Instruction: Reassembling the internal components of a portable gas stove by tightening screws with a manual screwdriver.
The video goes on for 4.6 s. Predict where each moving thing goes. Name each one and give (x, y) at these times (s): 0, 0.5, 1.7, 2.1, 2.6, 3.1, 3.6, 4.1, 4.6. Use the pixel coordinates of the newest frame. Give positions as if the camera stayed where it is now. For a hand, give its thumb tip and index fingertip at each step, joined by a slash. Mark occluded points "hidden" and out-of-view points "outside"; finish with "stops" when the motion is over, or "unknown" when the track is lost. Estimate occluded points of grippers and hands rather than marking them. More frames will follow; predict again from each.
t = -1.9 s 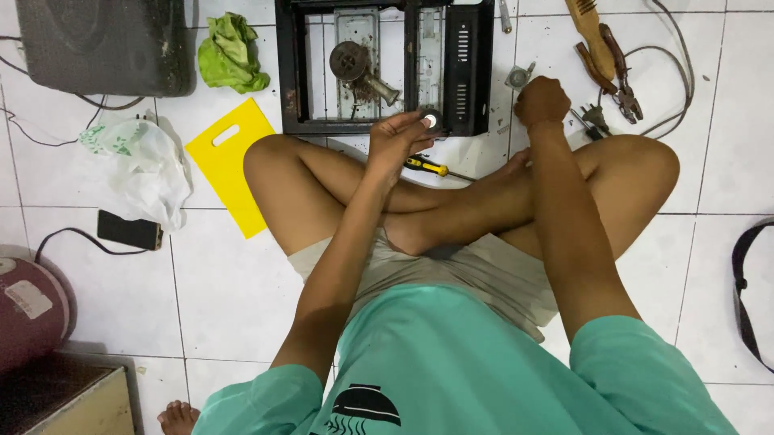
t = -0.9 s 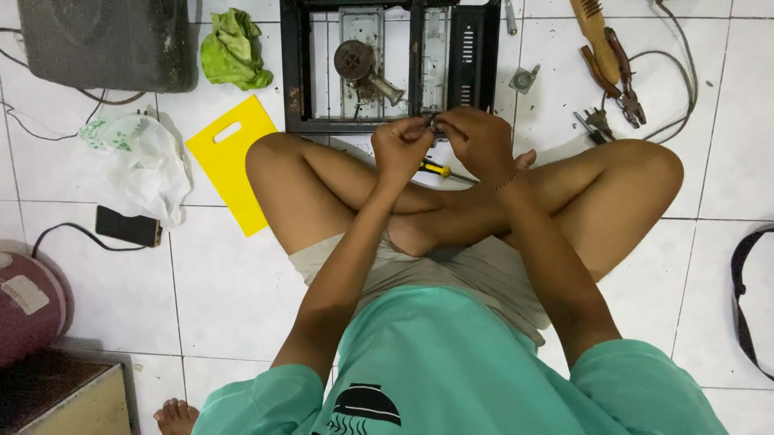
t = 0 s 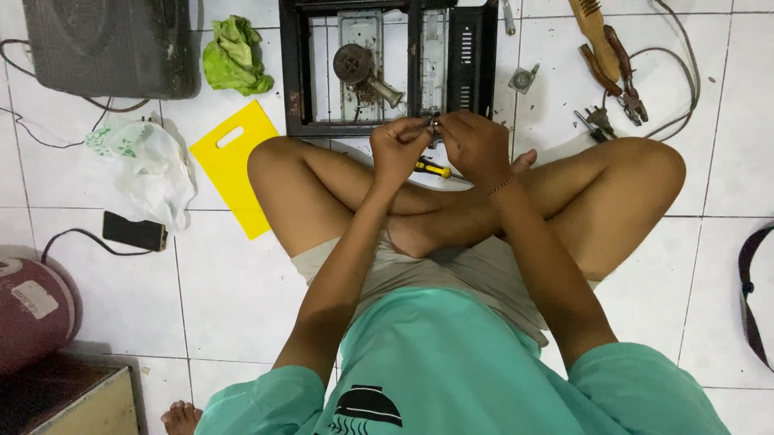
left hand: (427, 132)/(424, 121) (432, 131)/(432, 122) (431, 127)/(428, 119) (430, 125)/(427, 117) (433, 128)/(428, 121) (432, 117)/(431, 111) (431, 122)/(426, 112) (434, 134)/(429, 125) (435, 135)/(432, 126)

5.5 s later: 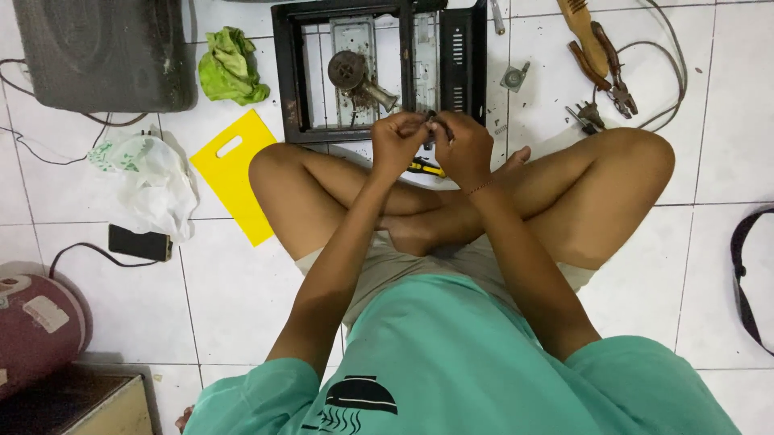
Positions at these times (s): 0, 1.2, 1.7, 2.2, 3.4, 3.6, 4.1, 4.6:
small black round diaphragm with silver center: (429, 120) (423, 113) (416, 105) (416, 105) (425, 109) (426, 112) (402, 114) (404, 113)
left hand: (426, 126)/(423, 119) (418, 114)/(417, 108) (414, 106)/(411, 100) (408, 112)/(409, 105) (419, 116)/(425, 110) (418, 119)/(425, 112) (397, 119)/(395, 110) (397, 118)/(398, 110)
right hand: (435, 122)/(436, 118) (432, 111)/(432, 102) (420, 105)/(426, 103) (428, 110)/(422, 92) (430, 108)/(429, 104) (432, 113)/(430, 109) (466, 108)/(467, 96) (516, 74)/(514, 63)

